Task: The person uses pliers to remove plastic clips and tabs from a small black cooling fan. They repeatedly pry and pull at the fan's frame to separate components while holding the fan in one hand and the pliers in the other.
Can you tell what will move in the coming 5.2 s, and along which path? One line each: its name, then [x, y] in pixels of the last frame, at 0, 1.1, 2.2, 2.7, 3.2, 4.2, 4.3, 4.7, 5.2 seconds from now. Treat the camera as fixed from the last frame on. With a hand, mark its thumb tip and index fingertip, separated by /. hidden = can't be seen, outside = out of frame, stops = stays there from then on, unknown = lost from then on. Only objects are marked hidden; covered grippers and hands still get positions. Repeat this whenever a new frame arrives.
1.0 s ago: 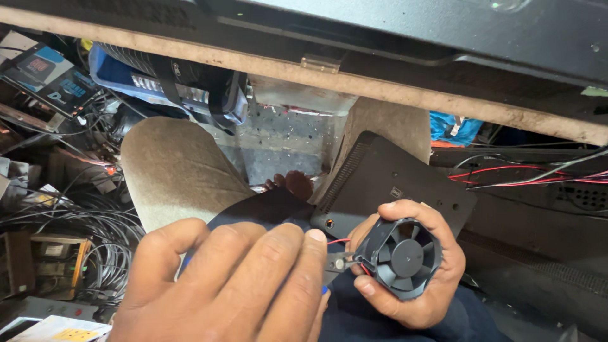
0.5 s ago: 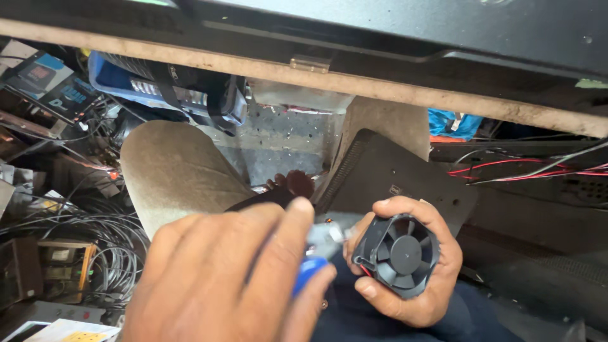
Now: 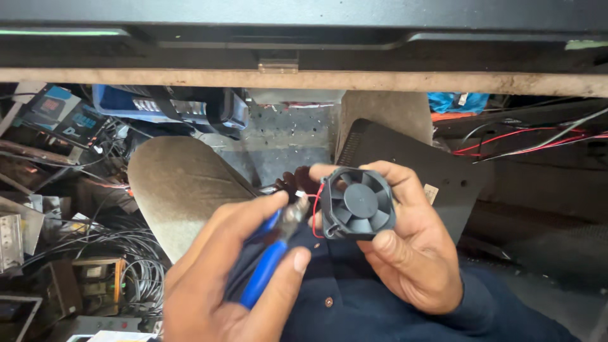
small black cooling fan with red wire: [359, 201] [374, 214] [365, 213] [369, 209] [372, 205] [318, 223] [311, 227] [331, 249] [391, 252]
blue-handled cutting pliers: [275, 237] [301, 257] [294, 256] [308, 247] [270, 251] [260, 239] [254, 233] [271, 247] [144, 278]
left hand: [298, 256]/[279, 203] [283, 280]/[276, 233] [279, 274]/[272, 226] [284, 256]/[280, 237] [297, 247]/[287, 218] [297, 236]/[287, 199] [287, 238]/[291, 198] [299, 258]/[315, 225] [192, 255]/[182, 236]
right hand: [378, 232]/[360, 166] [381, 258]/[394, 173] [370, 259]/[386, 177] [376, 252]/[393, 172] [386, 250]/[385, 171] [332, 271]/[341, 185] [329, 270]/[334, 180] [329, 291]/[335, 212] [473, 188]/[479, 157]

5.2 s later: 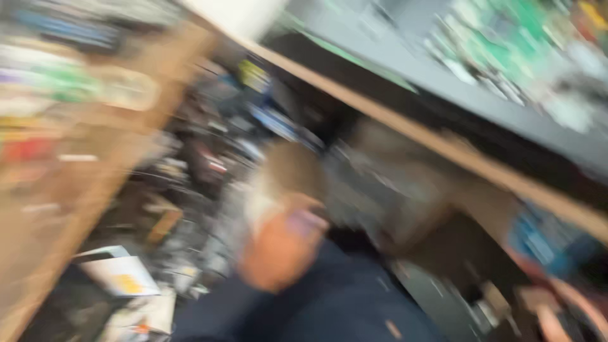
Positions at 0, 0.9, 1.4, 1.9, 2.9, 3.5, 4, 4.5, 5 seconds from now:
small black cooling fan with red wire: [474, 308] outside hidden hidden [495, 305] [400, 300] [440, 262] [498, 256] [494, 268]
blue-handled cutting pliers: [304, 219] [368, 247] [117, 219] [0, 255] hidden hidden hidden hidden hidden
black plastic casing panel with square cutout: [461, 290] [461, 290] [461, 290] [461, 290] [399, 258] [415, 249] stops
left hand: [323, 225]/[318, 210] [380, 224]/[389, 230] [144, 221]/[122, 204] [255, 240]/[249, 215] [360, 245]/[348, 202] [409, 320]/[421, 259] [420, 281]/[434, 240] [400, 242]/[406, 235] [429, 270]/[439, 259]
right hand: [551, 306]/[563, 285] outside/[523, 338] unknown

